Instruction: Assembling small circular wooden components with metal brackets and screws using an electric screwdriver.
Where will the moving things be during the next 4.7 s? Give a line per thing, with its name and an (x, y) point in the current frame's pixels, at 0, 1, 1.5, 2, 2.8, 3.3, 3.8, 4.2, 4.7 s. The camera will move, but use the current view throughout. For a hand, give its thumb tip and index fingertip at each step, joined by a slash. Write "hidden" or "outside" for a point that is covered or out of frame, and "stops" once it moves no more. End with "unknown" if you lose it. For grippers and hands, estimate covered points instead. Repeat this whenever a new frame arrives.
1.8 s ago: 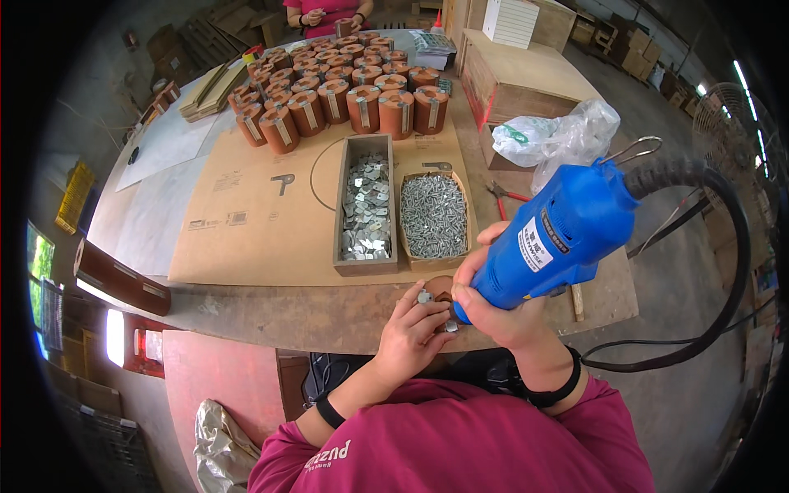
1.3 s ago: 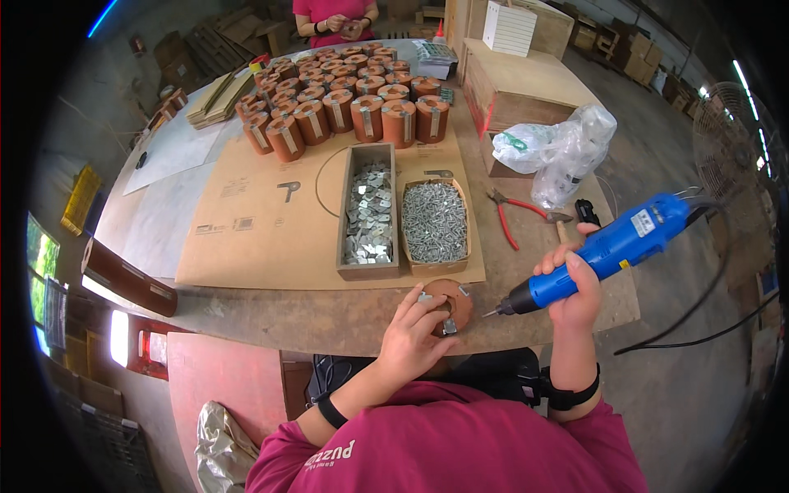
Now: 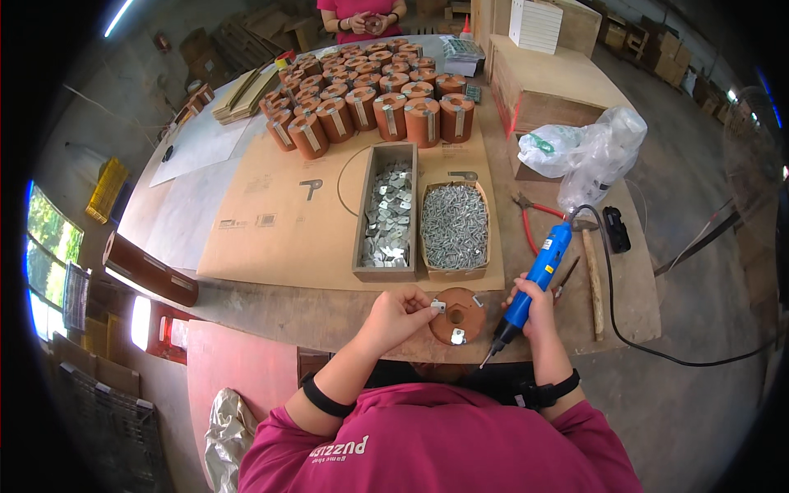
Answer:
round brown wooden component: (456, 317) (460, 314) (451, 311) (427, 312) stops
small metal bracket: (438, 306) hidden hidden hidden (429, 332) stops
left hand: (434, 309)/(429, 306) (482, 330)/(477, 319) (445, 339)/(446, 318) (409, 326)/(416, 316) (424, 326)/(423, 323) (431, 324)/(426, 321) (431, 331)/(424, 320) (431, 341)/(425, 320) (430, 343)/(427, 319)

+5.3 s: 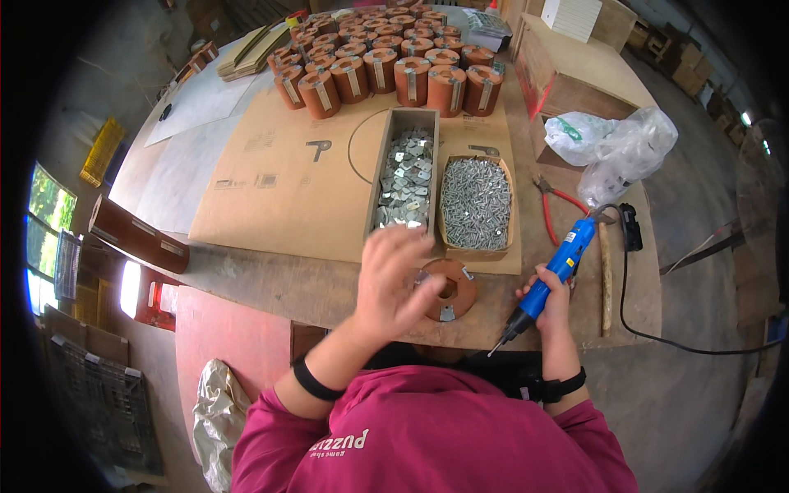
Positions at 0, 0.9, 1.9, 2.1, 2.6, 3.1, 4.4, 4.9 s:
blue electric screwdriver: (552, 274) (550, 275) (551, 276) (560, 274) (586, 269) (650, 338) (600, 258) (570, 250)
small silver screw: hidden hidden hidden hidden (443, 282) (466, 334) (443, 324) hidden
left hand: (439, 278)/(438, 244) (462, 229)/(458, 221) (459, 227)/(458, 224) (457, 226)/(459, 224) (435, 285)/(431, 276) (460, 344)/(461, 335) (435, 331)/(451, 311) (441, 335)/(451, 305)

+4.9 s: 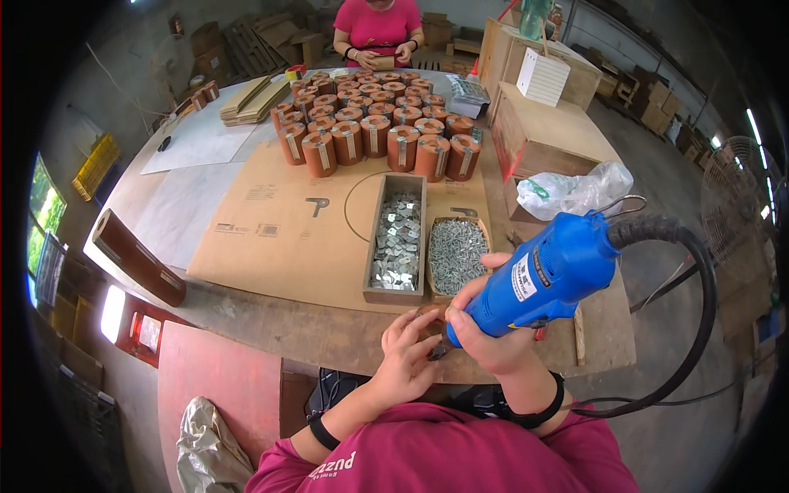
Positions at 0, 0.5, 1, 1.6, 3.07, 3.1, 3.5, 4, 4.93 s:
blue electric screwdriver: (536, 281) (511, 274) (503, 261) (503, 261) (524, 313) stops
round brown wooden component: (434, 330) (431, 333) (431, 331) (432, 331) (431, 328) (431, 328) (415, 334) (438, 338) (442, 338)
left hand: (433, 368)/(441, 342) (444, 366)/(439, 333) (439, 359)/(436, 336) (442, 360)/(436, 340) (446, 354)/(439, 328) (444, 352)/(438, 327) (434, 359)/(414, 338) (441, 367)/(439, 328) (461, 320)/(453, 319)
right hand: (450, 319)/(487, 260) (435, 316)/(468, 268) (429, 312)/(459, 262) (435, 310)/(460, 263) (514, 309)/(515, 305) (511, 310)/(512, 306) stops

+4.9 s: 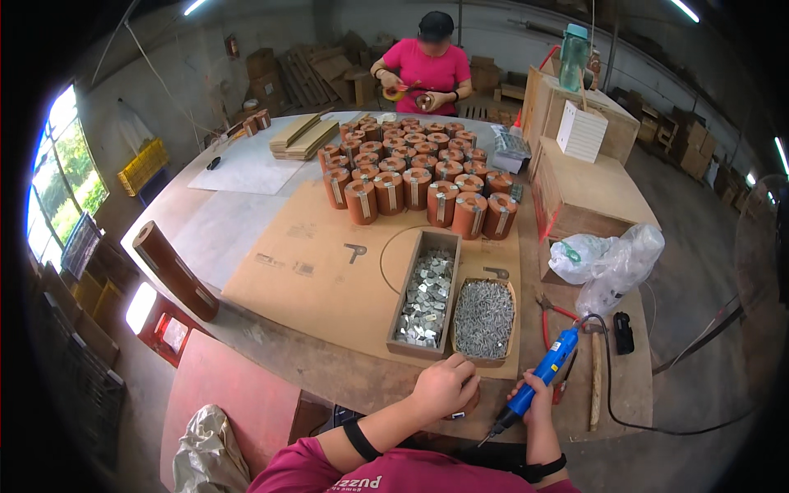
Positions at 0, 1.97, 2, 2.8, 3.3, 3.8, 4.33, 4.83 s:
small metal bracket: hidden (432, 301) (434, 308) (461, 412) stops
left hand: (477, 380)/(470, 378) (426, 322)/(426, 317) (427, 325)/(428, 319) (455, 408)/(457, 404) (454, 415)/(456, 402) stops

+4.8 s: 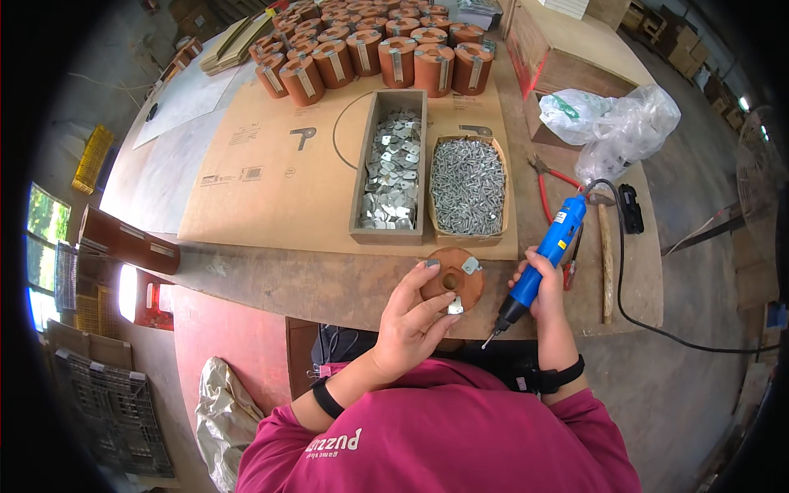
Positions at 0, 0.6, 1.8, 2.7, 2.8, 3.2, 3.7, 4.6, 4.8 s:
blue electric screwdriver: (544, 259) (543, 255) (543, 253) (542, 254) (553, 255) (680, 295) (665, 339) (653, 333) (627, 319)
small silver screw: hidden hidden hidden (463, 178) (452, 206) (437, 326) (459, 333) (475, 357) hidden
left hand: (452, 318)/(452, 296) (449, 301)/(439, 264) (456, 219)/(447, 206) (464, 183)/(457, 176) (449, 206)/(441, 201) (428, 330)/(431, 317) (449, 337)/(457, 330) (470, 363)/(474, 360) (470, 372)/(473, 363)
right hand: (531, 252)/(531, 249) (530, 251)/(531, 248) (527, 252)/(528, 249) (528, 252)/(530, 248) (538, 254)/(539, 246) (711, 302)/(703, 223) (670, 360)/(684, 259) (610, 380)/(637, 255) (542, 378)/(600, 256)

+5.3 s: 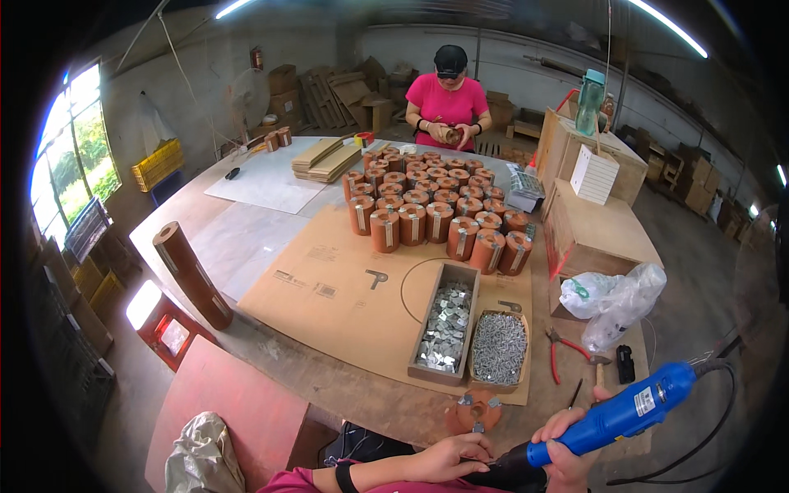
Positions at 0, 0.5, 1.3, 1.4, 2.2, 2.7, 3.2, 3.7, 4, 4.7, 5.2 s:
blue electric screwdriver: (604, 424) (608, 432) (605, 393) (595, 393) (575, 386) (558, 374) (563, 362) (560, 362) (588, 365) (544, 379) (545, 384)
left hand: (484, 472)/(487, 464) (484, 469)/(487, 460) (465, 433)/(485, 422) (463, 437)/(484, 426) (463, 434)/(479, 420) (479, 437)/(477, 415) (479, 436)/(476, 418) (478, 438)/(476, 419) (479, 438)/(476, 418) (469, 434)/(470, 397) (475, 438)/(473, 388)
right hand: (551, 443)/(601, 384) (556, 455)/(605, 385) (529, 404)/(579, 362) (518, 407)/(563, 369) (494, 406)/(530, 371) (487, 399)/(511, 374) (490, 396)/(525, 360) (491, 396)/(524, 358) (535, 381)/(567, 346) (529, 392)/(543, 377) (530, 394)/(544, 382)

